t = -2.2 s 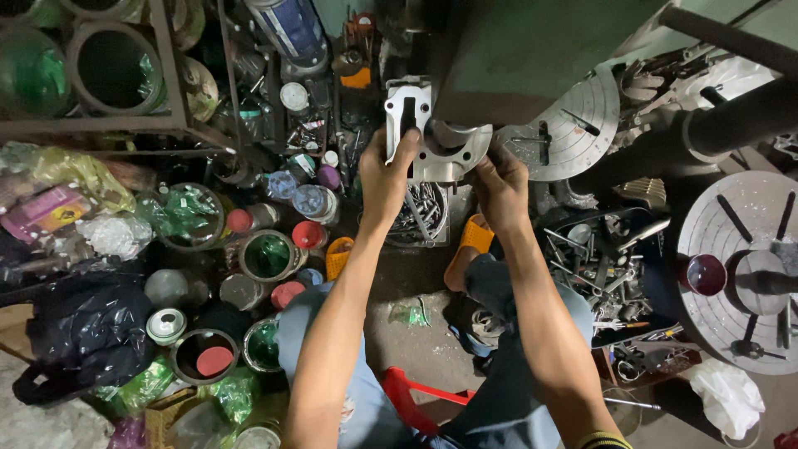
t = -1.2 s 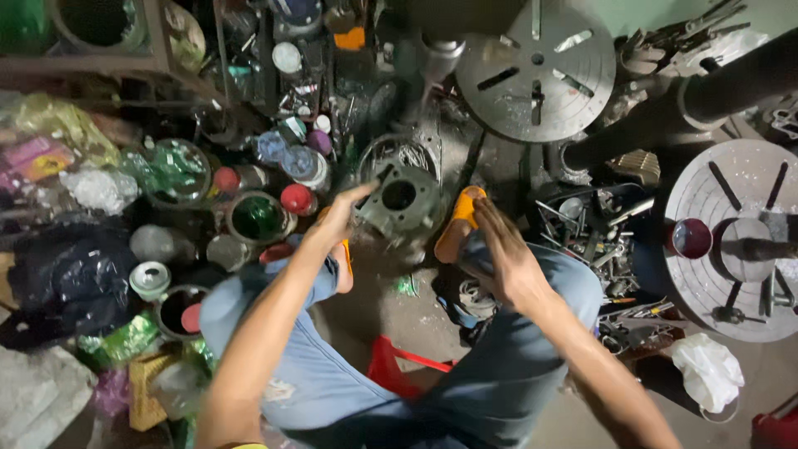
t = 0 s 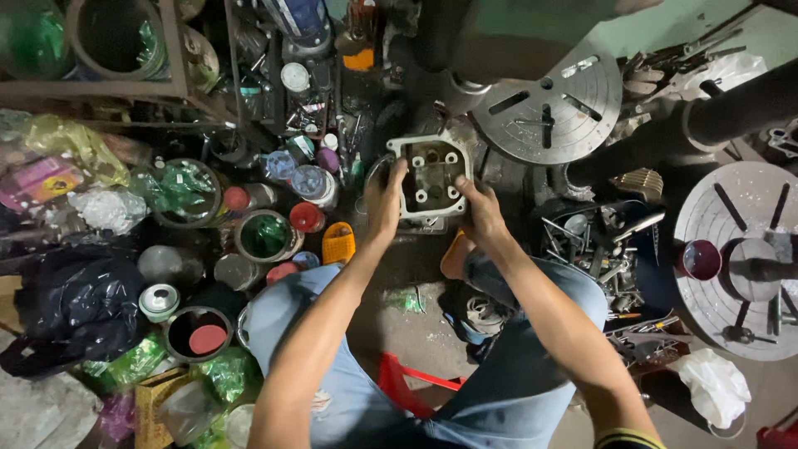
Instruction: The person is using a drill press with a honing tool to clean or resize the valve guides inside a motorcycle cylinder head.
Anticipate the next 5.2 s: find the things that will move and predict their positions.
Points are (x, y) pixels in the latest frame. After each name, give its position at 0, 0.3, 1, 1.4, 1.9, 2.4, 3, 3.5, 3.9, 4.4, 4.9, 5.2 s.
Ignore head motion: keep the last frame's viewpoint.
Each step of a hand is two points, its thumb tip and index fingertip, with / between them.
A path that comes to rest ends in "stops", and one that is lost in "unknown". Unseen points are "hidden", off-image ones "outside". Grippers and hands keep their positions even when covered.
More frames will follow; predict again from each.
aluminium motorcycle cylinder head: (430, 177) (435, 158) (437, 154) (441, 144) (442, 143) (443, 142) (435, 152) (427, 254) (480, 322) outside (411, 377) (389, 345)
left hand: (407, 162)/(399, 163) (406, 148)/(401, 145) (405, 145)/(403, 141) (410, 132)/(411, 136) (409, 134)/(411, 134) (408, 132)/(411, 136) (406, 143)/(405, 143) (390, 264)/(371, 254) (439, 412)/(413, 352) outside (385, 424)/(367, 353) (354, 364)/(350, 336)
right hand: (460, 178)/(455, 182) (481, 156)/(453, 155) (487, 150)/(458, 143) (493, 139)/(471, 148) (492, 139)/(476, 150) (488, 140)/(472, 147) (473, 144)/(472, 156) (437, 340)/(510, 271) (558, 362)/(502, 300) (463, 403)/(419, 390) (479, 387)/(411, 374) (454, 424)/(432, 414)

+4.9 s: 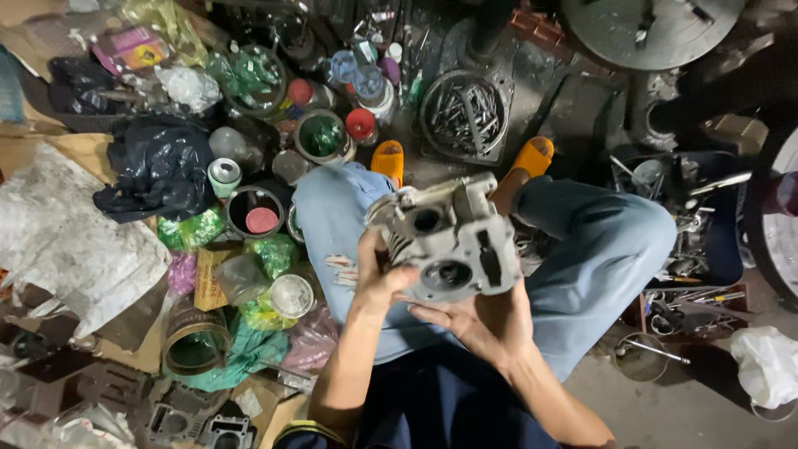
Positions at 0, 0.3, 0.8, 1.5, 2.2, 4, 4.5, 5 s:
aluminium motorcycle cylinder head: (446, 243) (429, 221) (424, 209) (437, 222) (448, 229) (454, 235) (382, 179) (276, 96)
thin steel engine valve: hidden hidden (529, 241) (475, 260) (471, 238) hidden hidden (262, 112)
left hand: (416, 272)/(408, 215) (393, 230)/(392, 209) (392, 217)/(388, 200) (426, 243)/(411, 215) (436, 235)/(420, 230) (423, 232)/(434, 222) unknown
right hand: (514, 261)/(446, 251) (480, 308)/(459, 301) (538, 289)/(531, 279) (516, 299)/(493, 295) (499, 267)/(480, 273) (562, 247)/(554, 228) (527, 250)/(526, 236) (475, 203)/(492, 204)

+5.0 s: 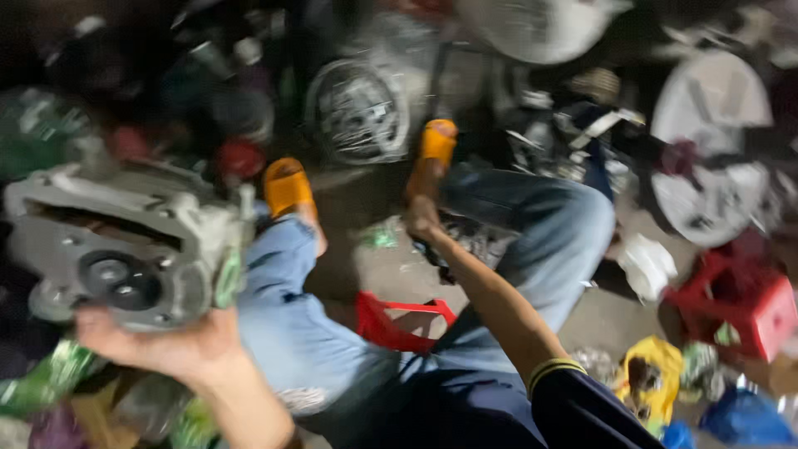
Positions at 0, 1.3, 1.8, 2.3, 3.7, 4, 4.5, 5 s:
aluminium motorcycle cylinder head: (125, 243) (480, 337) (498, 357) (483, 353) (269, 216) (201, 226) (279, 200) (351, 176)
thin steel engine valve: (108, 271) hidden hidden hidden (299, 237) hidden hidden hidden
long flat metal file: hidden (738, 288) (682, 321) (666, 314) (411, 199) hidden hidden hidden
left hand: (83, 330)/(98, 233) (490, 358)/(516, 360) (512, 403)/(551, 398) (497, 385)/(535, 385) (265, 255)/(217, 231) (246, 249)/(178, 226) (330, 219)/(263, 189) (343, 196)/(316, 179)
right hand: (395, 213)/(412, 210) (632, 309)/(625, 307) (617, 363)/(600, 344) (613, 340)/(597, 326) (414, 208)/(423, 212) (377, 143)/(377, 144) (361, 261)/(346, 237) (522, 248)/(521, 240)

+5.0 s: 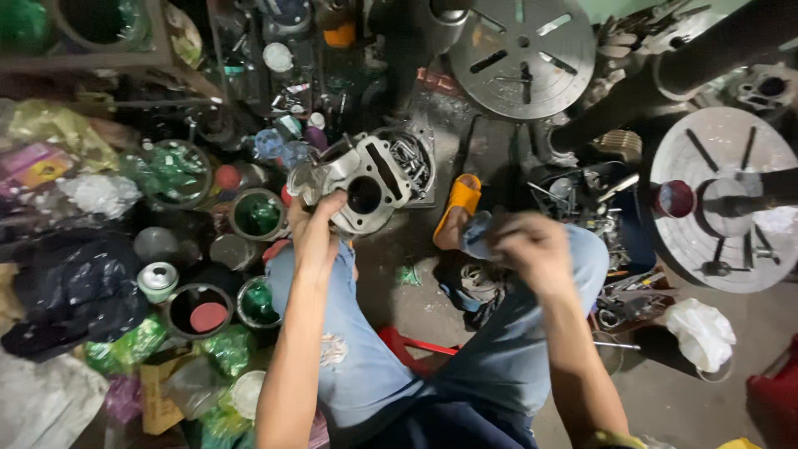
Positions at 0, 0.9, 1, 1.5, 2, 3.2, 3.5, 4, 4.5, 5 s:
aluminium motorcycle cylinder head: (354, 185) (453, 245) (454, 242) (401, 149) (413, 94) (422, 67) (424, 60) (424, 59) (425, 58) (418, 128)
left hand: (346, 196)/(330, 186) (432, 280)/(405, 204) (459, 286)/(432, 217) (391, 135)/(366, 155) (391, 98)/(390, 110) (401, 50)/(403, 63) (401, 38)/(401, 64) (404, 26)/(403, 60) (406, 30)/(404, 65) (395, 116)/(388, 125)
right hand: (484, 246)/(486, 242) (463, 270)/(471, 218) (455, 263)/(460, 217) (440, 134)/(443, 158) (432, 119)/(439, 105) (461, 98)/(456, 87) (463, 96)/(460, 83) (463, 94)/(459, 83) (463, 91)/(456, 85) (442, 167)/(443, 168)

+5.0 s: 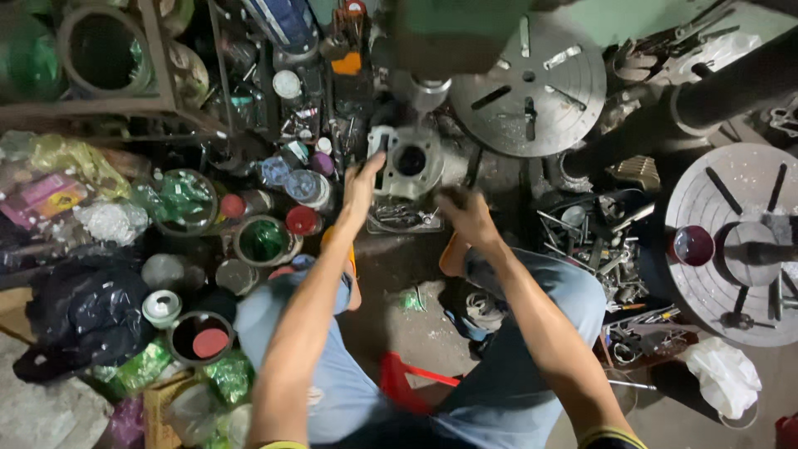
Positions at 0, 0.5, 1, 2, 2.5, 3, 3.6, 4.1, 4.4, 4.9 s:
aluminium motorcycle cylinder head: (414, 163) (426, 323) (438, 227) (416, 156) (416, 153) (417, 142) (418, 141) (418, 142) (411, 165) (443, 261)
left hand: (389, 154)/(386, 158) (418, 280)/(419, 283) (363, 209)/(383, 219) (391, 147)/(379, 144) (387, 142)/(383, 135) (376, 135)/(386, 134) (375, 132)/(388, 138) (377, 133)/(389, 139) (378, 156)/(377, 158) (390, 283)/(384, 259)
right hand: (438, 204)/(441, 203) (461, 373)/(441, 348) (459, 229)/(457, 237) (458, 146)/(434, 146) (461, 136)/(437, 136) (455, 114)/(446, 130) (461, 123)/(447, 129) (462, 128)/(453, 137) (441, 151)/(447, 160) (426, 354)/(542, 282)

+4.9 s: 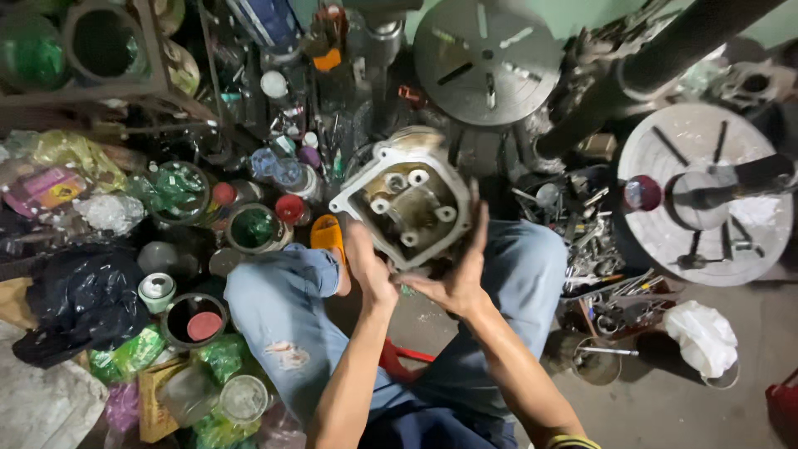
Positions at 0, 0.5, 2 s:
aluminium motorcycle cylinder head: (407, 203) (400, 301) (375, 251)
left hand: (361, 228)/(357, 214) (338, 390)/(273, 313) (355, 250)/(340, 249)
right hand: (394, 285)/(489, 207) (462, 300)/(419, 248) (494, 205)/(500, 206)

